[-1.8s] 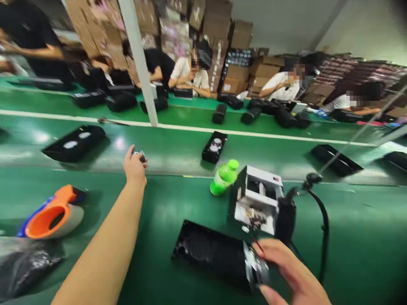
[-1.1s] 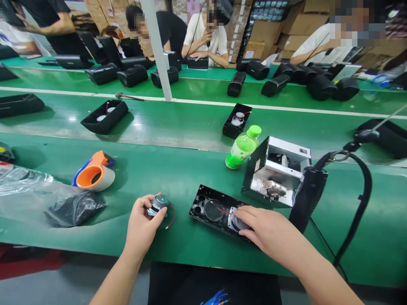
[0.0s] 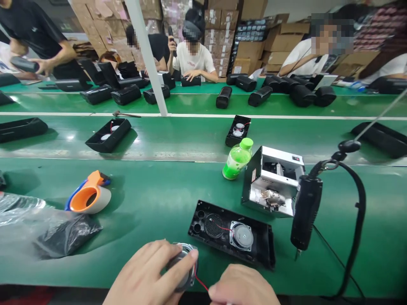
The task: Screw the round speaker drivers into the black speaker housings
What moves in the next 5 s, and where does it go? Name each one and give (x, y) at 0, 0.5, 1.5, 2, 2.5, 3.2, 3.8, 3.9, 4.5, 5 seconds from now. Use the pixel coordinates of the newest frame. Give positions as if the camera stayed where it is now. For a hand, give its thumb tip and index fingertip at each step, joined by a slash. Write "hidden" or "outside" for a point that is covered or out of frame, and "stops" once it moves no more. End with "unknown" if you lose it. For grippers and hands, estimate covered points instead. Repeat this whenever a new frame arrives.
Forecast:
black speaker housing: (230, 235) (230, 235) (232, 233) (231, 233) (231, 231) (235, 239) (241, 244) stops
round speaker driver: (242, 236) (240, 235) (239, 234) (239, 234) (238, 234) (241, 238) (246, 242) stops
round speaker driver: (182, 265) (190, 281) (220, 225) (216, 228) (215, 226) (216, 233) (222, 238) stops
left hand: (180, 274)/(197, 258) (178, 301)/(196, 280) (215, 230)/(221, 233) (210, 236)/(219, 225) (211, 233)/(219, 224) (202, 255)/(216, 212) (212, 246)/(225, 228) (213, 246)/(226, 228) (214, 247)/(224, 229) (215, 247)/(222, 227)
right hand: outside/(200, 303) (224, 237)/(218, 232) (248, 247)/(238, 239) (245, 245)/(236, 236) (245, 245)/(237, 237) (253, 249)/(239, 240) (259, 252)/(246, 244) (256, 252)/(247, 246) (257, 251)/(252, 249) (291, 226)/(325, 206)

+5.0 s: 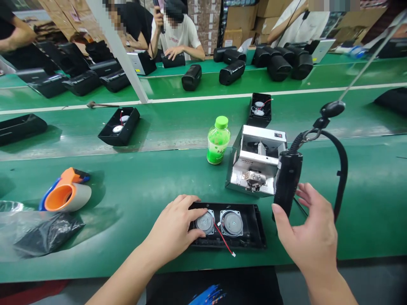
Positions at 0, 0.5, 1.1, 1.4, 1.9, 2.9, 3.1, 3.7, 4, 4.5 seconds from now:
black electric screwdriver: (287, 185) (317, 189) (372, 193) (377, 192) (381, 196) (386, 198) (392, 190) (343, 162) (344, 152) (364, 209)
left hand: (199, 230)/(206, 212) (200, 221)/(210, 206) (229, 232)/(236, 215) (229, 232)/(235, 217) (228, 233)/(233, 218) (230, 236)/(234, 219) (231, 237)/(234, 219) (234, 243)/(236, 221) (235, 243)/(235, 218) (233, 240)/(231, 221)
right hand: (272, 205)/(306, 182) (314, 196)/(298, 181) (390, 202)/(340, 169) (402, 205)/(346, 170) (400, 208)/(349, 172) (405, 208)/(351, 173) outside/(352, 170) outside/(287, 154) outside/(298, 141) outside/(303, 179)

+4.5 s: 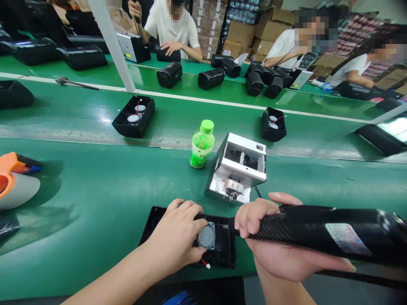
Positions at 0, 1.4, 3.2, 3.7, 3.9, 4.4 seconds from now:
black electric screwdriver: (324, 232) (276, 230) (300, 283) (284, 275) (281, 275) (269, 274)
right hand: outside/(275, 196) (313, 280)/(233, 206) (316, 274)/(284, 261) (314, 279)/(276, 251) unknown

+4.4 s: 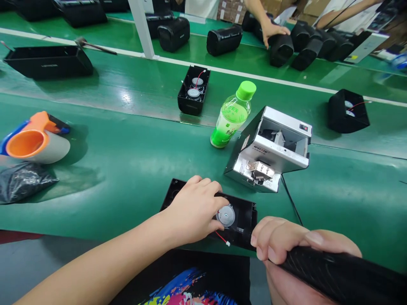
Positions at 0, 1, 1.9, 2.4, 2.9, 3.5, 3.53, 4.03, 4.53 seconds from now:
black electric screwdriver: (331, 272) outside (379, 177) (315, 208) (294, 202) (279, 187) (278, 186) (258, 187) hidden
left hand: (222, 228)/(224, 208) (221, 226)/(224, 208) (222, 258)/(227, 237) (221, 255)/(227, 235) (221, 252)/(228, 235) (222, 251)/(228, 232) (222, 251)/(228, 232) (225, 252)/(223, 223) (204, 221)/(207, 186)
right hand: (344, 265)/(316, 250) outside/(297, 268) unknown

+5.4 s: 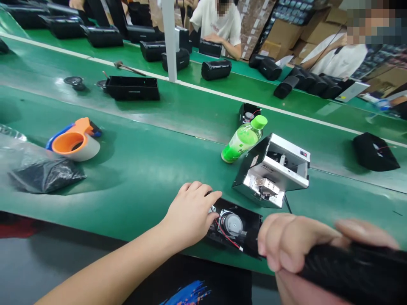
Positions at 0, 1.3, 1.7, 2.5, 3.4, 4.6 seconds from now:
black electric screwdriver: (340, 269) (259, 278) (266, 283) outside (344, 209) (289, 184)
left hand: (216, 212)/(221, 196) (201, 219)/(220, 201) (194, 223)/(208, 209) (193, 216)/(209, 204) (200, 223)/(211, 205) (201, 222)/(212, 205)
right hand: (367, 249)/(360, 243) (248, 260)/(239, 265) (246, 252)/(236, 260) unknown

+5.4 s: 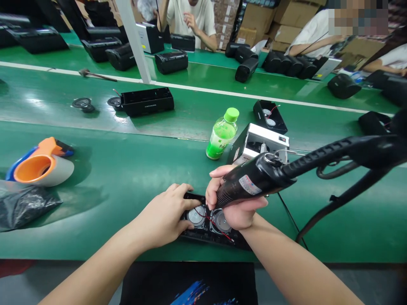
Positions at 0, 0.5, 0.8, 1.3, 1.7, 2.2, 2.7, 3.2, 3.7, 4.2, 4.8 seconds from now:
black electric screwdriver: (248, 180) (244, 186) (238, 189) (242, 186) (239, 196) (244, 193) (247, 197) (248, 198) (251, 200) (244, 199) (234, 206)
left hand: (190, 223)/(201, 207) (190, 224)/(201, 208) (190, 225)/(200, 208) (191, 225)/(201, 209) (191, 224)/(201, 210) (190, 225)/(200, 209) (189, 228)/(202, 209) (190, 230)/(203, 212) (191, 229)/(205, 212) (191, 227)/(202, 213) (192, 224)/(198, 216)
right hand: (269, 207)/(213, 176) (257, 217)/(208, 177) (255, 220)/(204, 170) (280, 208)/(208, 177) (272, 225)/(204, 189) (276, 222)/(210, 188) (288, 225)/(215, 193) (294, 227)/(213, 185) (290, 226)/(212, 184) (279, 225)/(208, 188) (260, 231)/(199, 203)

